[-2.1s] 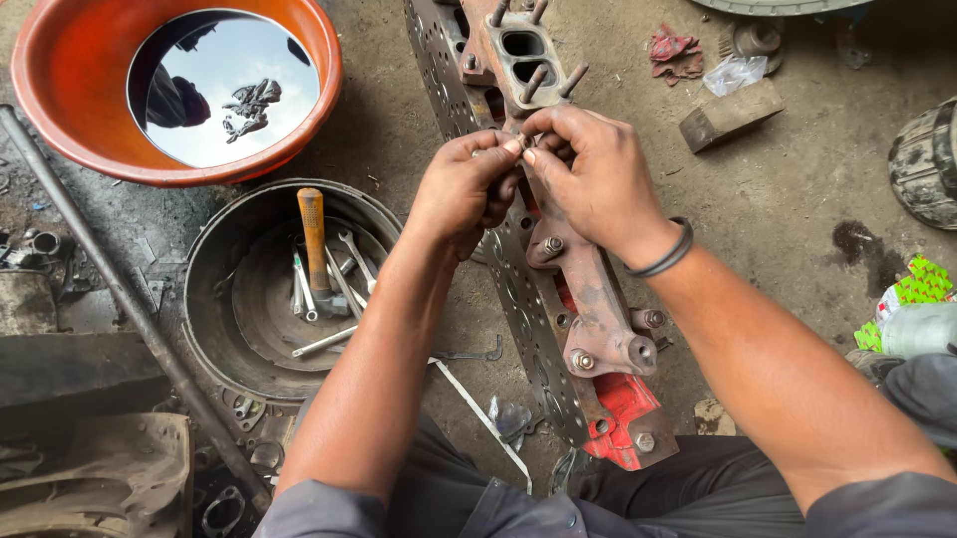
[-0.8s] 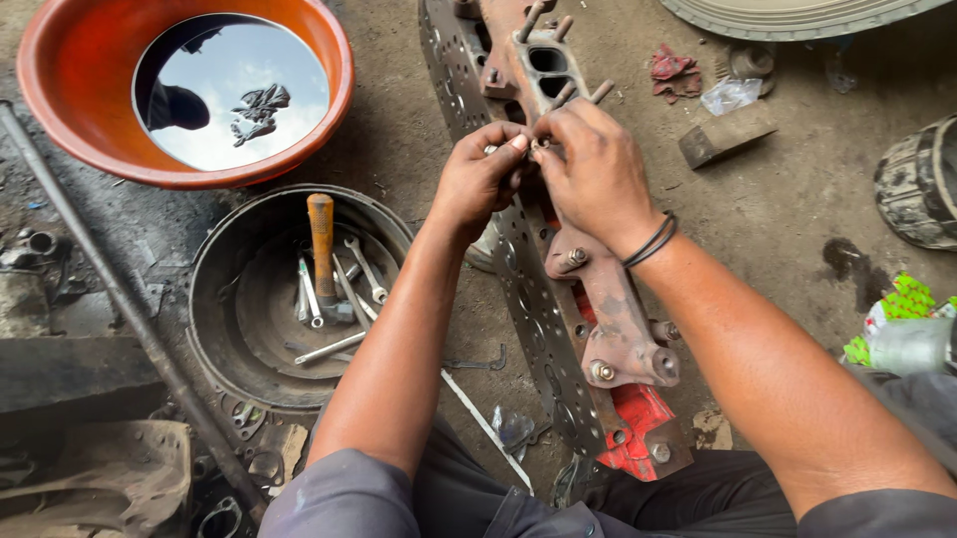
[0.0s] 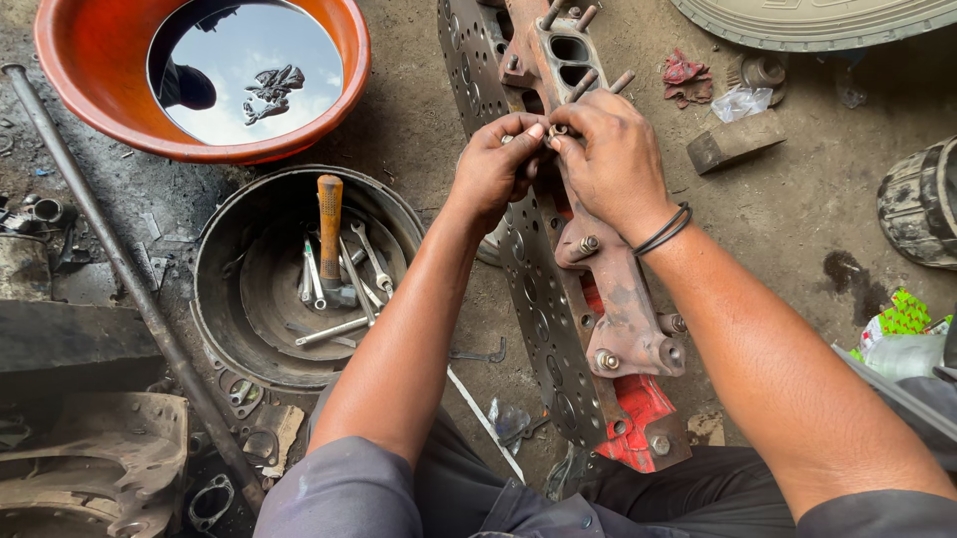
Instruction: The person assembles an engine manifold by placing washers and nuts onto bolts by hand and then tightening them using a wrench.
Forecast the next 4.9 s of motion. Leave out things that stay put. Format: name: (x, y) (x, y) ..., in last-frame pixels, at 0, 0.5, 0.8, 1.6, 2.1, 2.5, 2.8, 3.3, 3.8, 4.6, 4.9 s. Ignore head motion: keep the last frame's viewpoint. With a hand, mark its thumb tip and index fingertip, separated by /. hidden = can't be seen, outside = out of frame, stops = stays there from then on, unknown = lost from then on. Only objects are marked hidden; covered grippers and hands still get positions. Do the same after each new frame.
small metal hex nut: (507, 139) (510, 137) (507, 141) (506, 142) (508, 145) (507, 148) (507, 151) (508, 151) (505, 155) stops
left hand: (539, 126)/(552, 132) (541, 124)/(554, 124) (537, 127)/(550, 127) (534, 128)/(549, 128) (537, 132)/(552, 135) (536, 136)/(551, 137) (536, 138)/(551, 139) (538, 139)/(552, 141) (534, 142)/(550, 144) stops
right hand: (552, 139)/(558, 123) (550, 131)/(569, 120) (566, 126)/(572, 118) (546, 136)/(582, 112) (544, 140)/(586, 136) (560, 138)/(566, 128) (554, 143)/(570, 132) (551, 146)/(572, 132) (547, 150)/(574, 141) (541, 154)/(579, 153) (541, 158)/(568, 142)

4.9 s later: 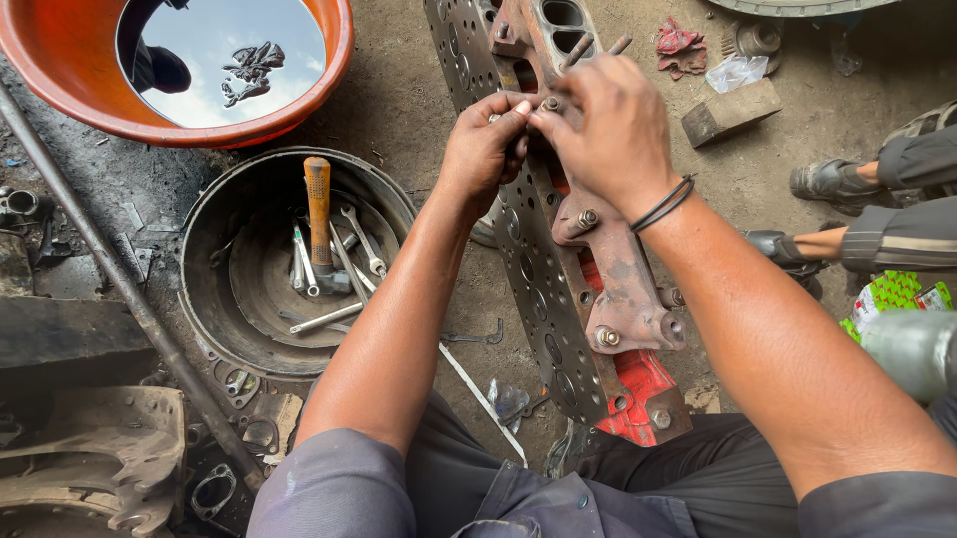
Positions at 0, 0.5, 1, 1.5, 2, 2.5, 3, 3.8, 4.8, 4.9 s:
small metal hex nut: (552, 103) (554, 106) (547, 110) (614, 43) stops
small metal hex nut: (493, 118) (498, 118) (496, 119) hidden hidden hidden hidden hidden outside outside
left hand: (525, 104)/(544, 108) (530, 104)/(546, 109) (528, 106)/(543, 113) (521, 99)/(530, 109) (506, 36)/(530, 51) outside/(575, 0) outside/(621, 6) outside outside outside
right hand: (535, 116)/(564, 98) (544, 112)/(564, 100) (545, 116)/(559, 106) (599, 65)/(604, 84) (668, 19)/(655, 39) (682, 16)/(655, 18) (600, 8)/(548, 13) (545, 54)/(532, 52) (638, 57)/(637, 75) (634, 64)/(637, 76)

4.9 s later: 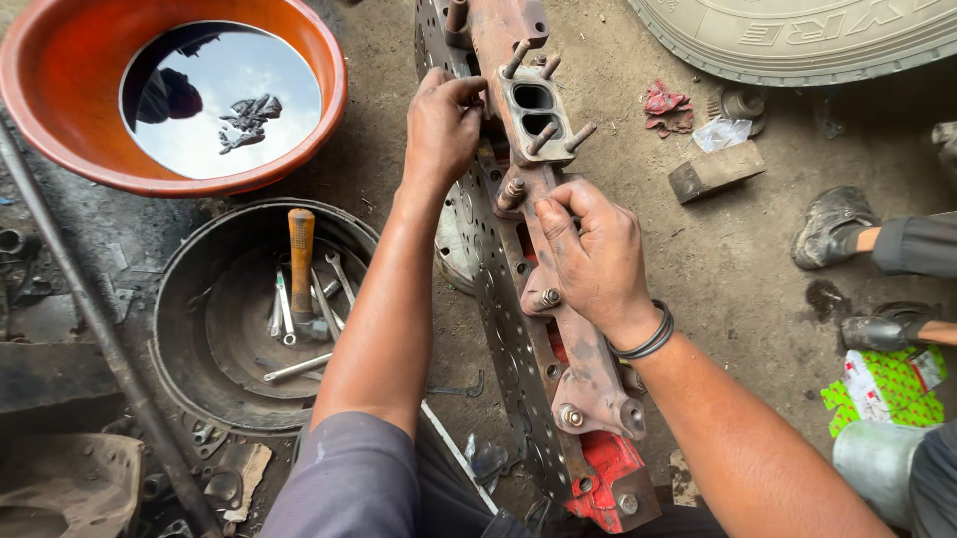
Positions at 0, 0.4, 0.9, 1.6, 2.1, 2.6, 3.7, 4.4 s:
left hand: (470, 105)/(479, 77) (477, 103)/(477, 82) (478, 105)/(476, 91) (489, 107)/(476, 91) (483, 102)/(477, 90) (489, 104)/(472, 84) (453, 85)/(444, 61) (466, 90)/(449, 61)

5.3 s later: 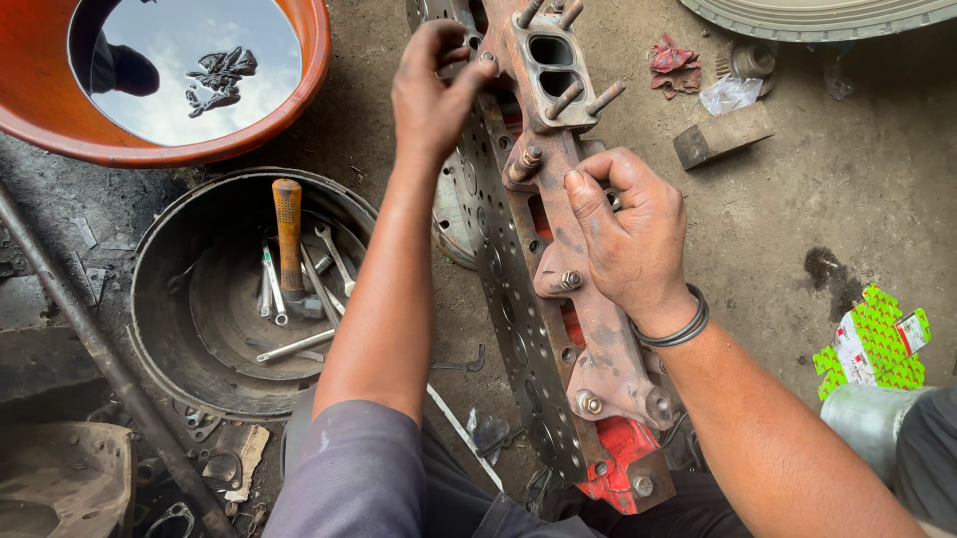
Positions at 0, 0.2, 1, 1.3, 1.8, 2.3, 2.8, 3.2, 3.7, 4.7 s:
small metal hex nut: (615, 200) (615, 200) (615, 202) (610, 196) (609, 194) (613, 190) (607, 192) (599, 189) (589, 179) hidden
left hand: (483, 60)/(462, 37) (487, 61)/(482, 46) (482, 56)/(486, 43) (485, 59)/(479, 42) (488, 59)/(471, 36) (496, 63)/(481, 44) (490, 62)/(480, 40) (484, 60)/(479, 35) (492, 65)/(504, 69) (491, 63)/(518, 108)
right hand: (574, 174)/(580, 182) (573, 173)/(580, 181) (575, 173)/(578, 183) (569, 168)/(576, 177) (569, 167)/(573, 174) (575, 163)/(579, 172) (568, 165)/(575, 174) (560, 166)/(568, 173) (550, 158)/(558, 173) outside/(576, 5)

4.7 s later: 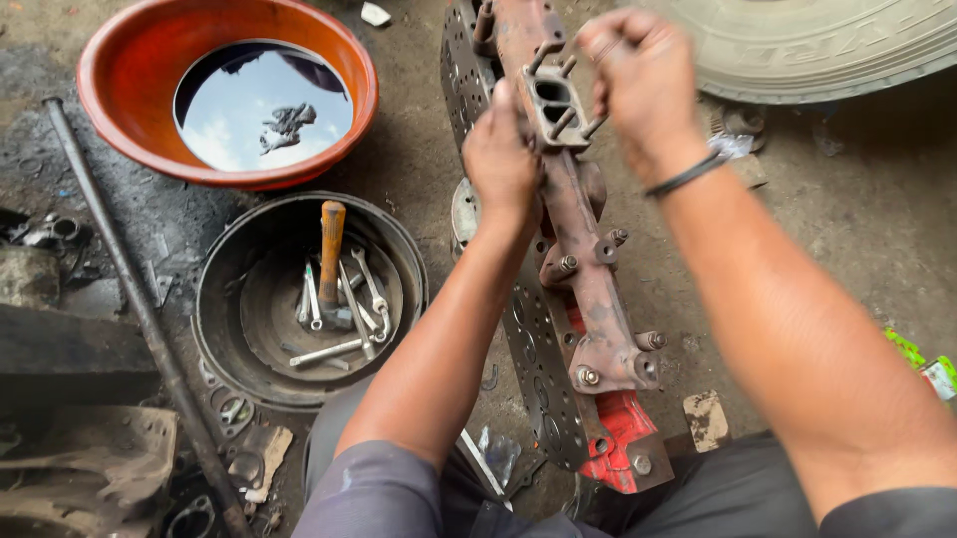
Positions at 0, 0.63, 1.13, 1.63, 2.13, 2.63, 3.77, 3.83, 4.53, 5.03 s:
left hand: (504, 91)/(528, 131) (608, 63)/(569, 94) (608, 65)/(571, 94) (599, 72)/(568, 98) stops
right hand: (587, 34)/(580, 42) outside outside outside outside outside outside outside outside outside

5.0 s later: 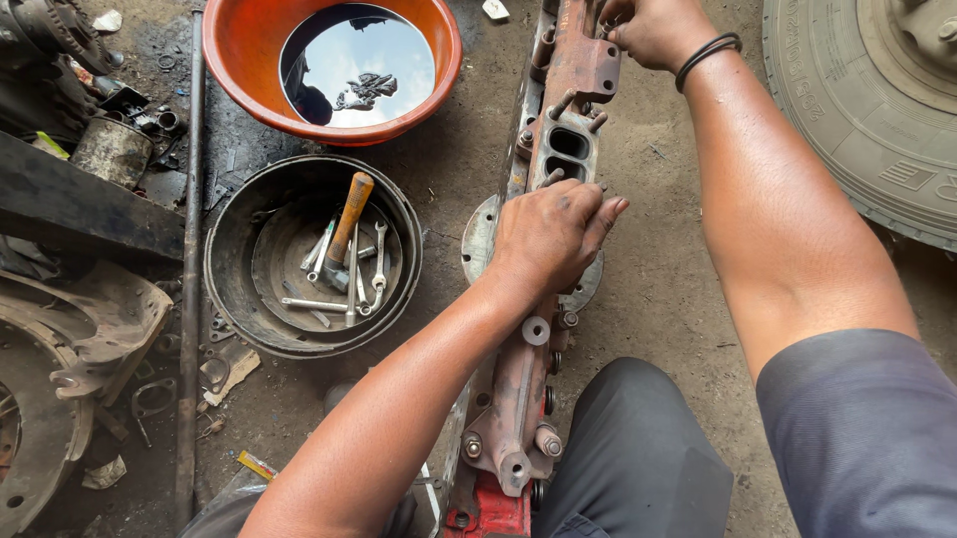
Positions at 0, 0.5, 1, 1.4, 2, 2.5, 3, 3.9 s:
right hand: (602, 30)/(601, 22) (603, 29)/(612, 25) (606, 29)/(615, 24) (598, 27)/(619, 29) (611, 37)/(606, 25) (608, 33)/(620, 27) (610, 32)/(614, 23) (609, 37)/(612, 25)

